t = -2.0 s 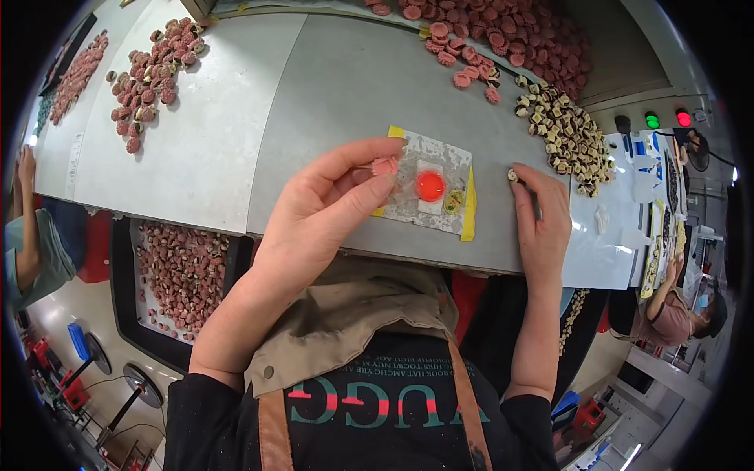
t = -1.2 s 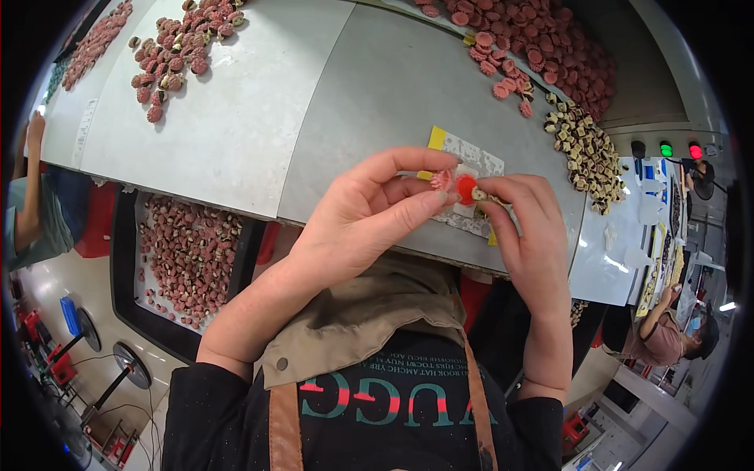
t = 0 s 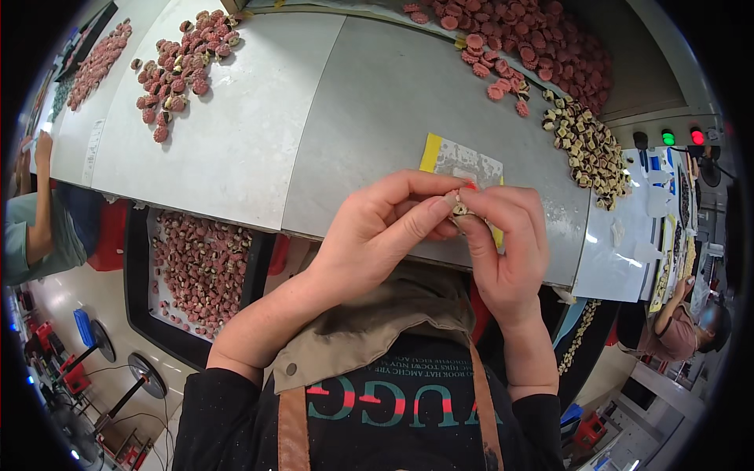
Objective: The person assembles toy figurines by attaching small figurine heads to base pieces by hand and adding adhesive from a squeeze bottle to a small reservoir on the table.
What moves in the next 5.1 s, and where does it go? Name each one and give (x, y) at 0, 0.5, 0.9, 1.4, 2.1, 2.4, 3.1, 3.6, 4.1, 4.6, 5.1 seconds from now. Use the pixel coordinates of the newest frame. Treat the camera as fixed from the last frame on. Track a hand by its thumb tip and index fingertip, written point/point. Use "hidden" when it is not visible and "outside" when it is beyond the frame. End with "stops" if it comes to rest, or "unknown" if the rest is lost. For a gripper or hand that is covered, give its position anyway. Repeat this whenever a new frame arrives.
pink figurine base piece: (456, 198) (457, 225) (458, 225) (453, 220) hidden hidden hidden hidden hidden hidden hidden
cream and brown figurine head: (459, 208) (464, 231) (463, 233) (454, 229) hidden hidden hidden hidden hidden hidden hidden
pink figurine base piece: hidden hidden hidden hidden hidden hidden (442, 179) (444, 186) (448, 187) (455, 193) (466, 208)
cream and brown figurine head: hidden hidden hidden hidden hidden (544, 194) (541, 199) (467, 197) (475, 196) (460, 201) (470, 217)
left hand: (442, 200)/(459, 182) (457, 238)/(460, 181) (460, 244)/(468, 179) (452, 239)/(461, 186) (499, 108)/(505, 87) (444, 105)/(448, 89) (424, 171)/(450, 154) (437, 191)/(451, 162) (433, 182)/(449, 168) (439, 187)/(455, 178) (457, 203)/(463, 179)
right hand: (459, 217)/(468, 194) (454, 237)/(467, 209) (449, 238)/(464, 211) (457, 237)/(463, 214) (546, 138)/(552, 130) (534, 195)/(550, 187) (548, 207)/(546, 193) (480, 209)/(475, 185) (479, 211)/(479, 189) (460, 215)/(464, 192) (459, 223)/(475, 190)

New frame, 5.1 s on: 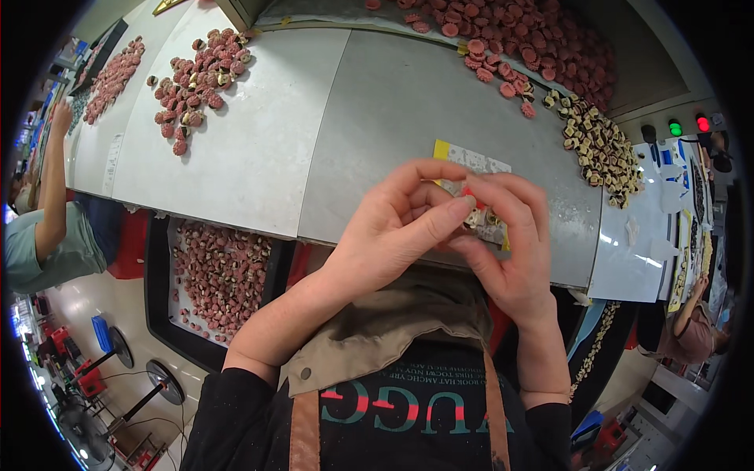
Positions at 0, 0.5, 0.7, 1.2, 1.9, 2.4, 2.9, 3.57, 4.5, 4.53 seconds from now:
pink figurine base piece: (469, 210) (474, 233) (478, 231) hidden hidden hidden hidden hidden hidden hidden
cream and brown figurine head: (474, 218) (479, 239) (483, 236) hidden hidden hidden hidden hidden hidden hidden
cream and brown figurine head: hidden hidden hidden hidden (552, 201) (536, 190) (535, 190) (476, 198) (462, 198) (463, 200)
left hand: (459, 204)/(467, 181) (472, 252)/(478, 198) (476, 248)/(483, 200) (285, 99)/(286, 81) (430, 111)/(430, 98) (454, 200)/(460, 165) (443, 198)/(455, 167) (419, 176)/(445, 159) (441, 205)/(443, 174) (443, 207)/(445, 174)
right hand: (464, 224)/(476, 191) (471, 246)/(480, 221) (476, 243)/(483, 220) (580, 175)/(584, 153) (559, 214)/(561, 201) (543, 203)/(542, 176) (543, 197)/(542, 184) (487, 209)/(482, 192) (459, 217)/(466, 187) (460, 217)/(467, 185)

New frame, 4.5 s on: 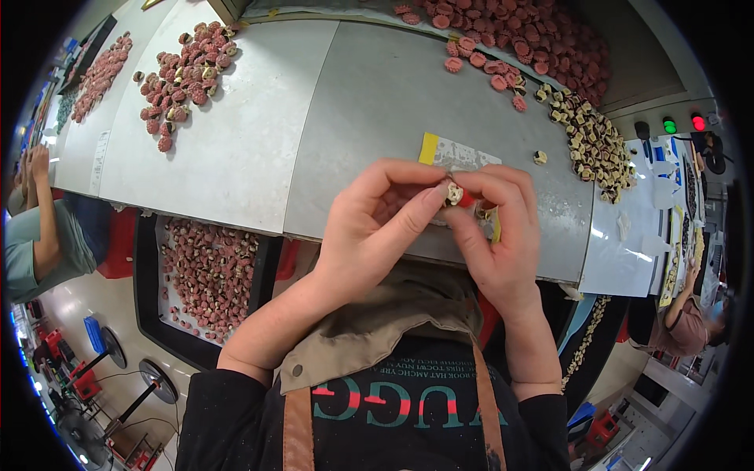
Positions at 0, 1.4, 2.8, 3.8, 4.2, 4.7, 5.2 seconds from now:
pink figurine base piece: (452, 64) (452, 64) (435, 176) (444, 179) (453, 185) (451, 209) (453, 206)
cream and brown figurine head: (540, 157) (540, 157) (488, 194) (456, 184) (459, 190) (460, 213) (460, 212)
left hand: (434, 202)/(436, 168) (264, 87)/(263, 57) (421, 174)/(441, 151) (422, 173)/(443, 159) (435, 197)/(442, 168) (460, 224)/(450, 159) (459, 224)/(463, 158)
right hand: (452, 212)/(459, 180) (546, 172)/(549, 150) (503, 201)/(500, 184) (466, 197)/(465, 174) (459, 202)/(465, 179) (457, 219)/(461, 188) (462, 214)/(465, 194)

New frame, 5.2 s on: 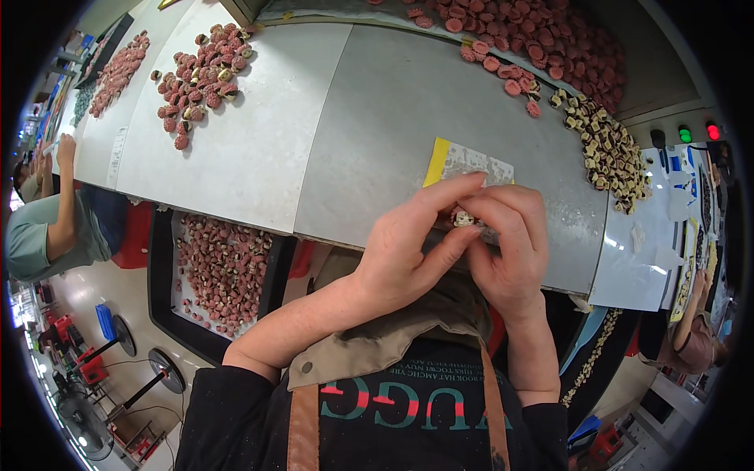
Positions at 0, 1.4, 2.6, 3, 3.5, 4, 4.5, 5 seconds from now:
pink figurine base piece: (457, 213) (233, 94) stops
cream and brown figurine head: (464, 219) (239, 99) stops
pink figurine base piece: (511, 87) (399, 112) (432, 179) (431, 176) (445, 186) (453, 196) (457, 211) (340, 141)
cream and brown figurine head: hidden (543, 190) (469, 202) (472, 195) (451, 195) (459, 202) (466, 215) (349, 149)
left hand: (464, 231)/(467, 165) (407, 122)/(416, 107) (417, 179)/(436, 157) (416, 178)/(435, 156) (430, 186)/(447, 171) (442, 196)/(448, 168) (458, 227)/(462, 171) (328, 133)/(343, 111)
right hand: (467, 221)/(469, 201) (538, 205)/(538, 184) (484, 211)/(478, 194) (488, 206)/(483, 189) (462, 202)/(459, 180) (455, 212)/(460, 179) (465, 224)/(466, 194) (545, 180)/(552, 152)

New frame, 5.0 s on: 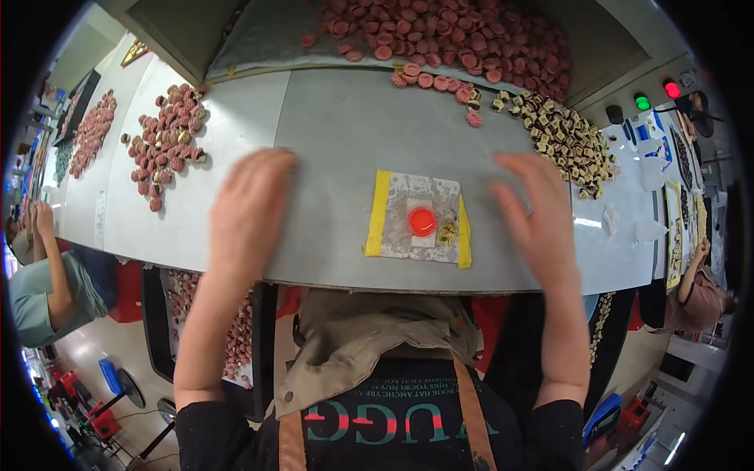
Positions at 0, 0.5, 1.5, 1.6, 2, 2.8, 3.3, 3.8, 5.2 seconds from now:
pink figurine base piece: (293, 191) (205, 158) stops
cream and brown figurine head: (297, 196) (206, 164) stops
pink figurine base piece: (474, 119) (451, 141) (383, 209) (381, 211) (378, 212) (378, 213) (386, 219) (392, 227) (420, 245)
cream and brown figurine head: hidden hidden (487, 197) (486, 196) (477, 204) (420, 219) (427, 219) (413, 221) (430, 247)
left hand: (281, 181)/(291, 159) (473, 134)/(475, 115) (371, 203)/(393, 179) (362, 206)/(389, 182) (357, 205)/(388, 181) (361, 214)/(383, 185) (373, 218)/(395, 191) (387, 239)/(396, 209) (424, 261)/(416, 211)
right hand: (497, 189)/(499, 160) (507, 132)/(504, 120) (496, 199)/(495, 174) (500, 201)/(498, 178) (504, 206)/(497, 187) (437, 228)/(430, 210) (443, 229)/(436, 208) (411, 237)/(412, 214) (433, 253)/(424, 231)

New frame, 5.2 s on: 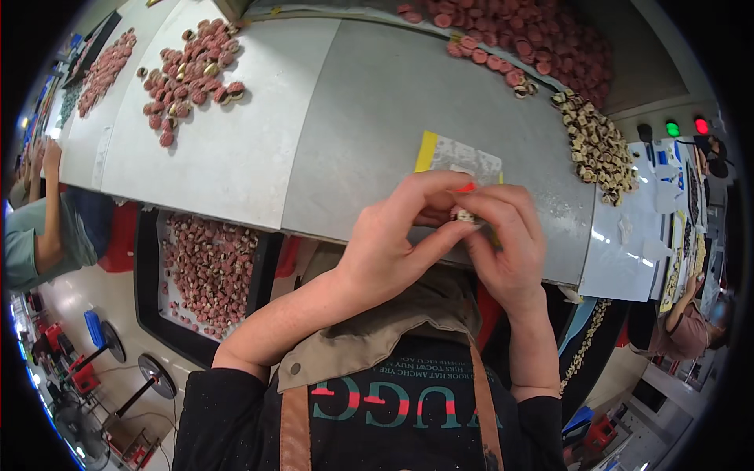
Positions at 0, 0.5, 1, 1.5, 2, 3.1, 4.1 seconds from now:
pink figurine base piece: (458, 212) (334, 134) (228, 85) stops
cream and brown figurine head: (465, 217) (342, 138) (236, 87) stops
pink figurine base piece: hidden hidden hidden (397, 143) (438, 187) (435, 187) (443, 201)
cream and brown figurine head: hidden hidden (536, 148) (529, 190) (523, 194) (476, 185) (451, 206)
left hand: (459, 231)/(460, 176) (303, 109)/(317, 80) (474, 105)/(477, 93) (394, 146)/(402, 124) (440, 204)/(447, 164) (416, 182)/(436, 162) (439, 213)/(434, 152)
right hand: (465, 224)/(464, 199) (555, 126)/(552, 110) (540, 158)/(539, 141) (537, 201)/(533, 184) (535, 202)/(531, 187) (478, 199)/(473, 182) (449, 214)/(449, 185)

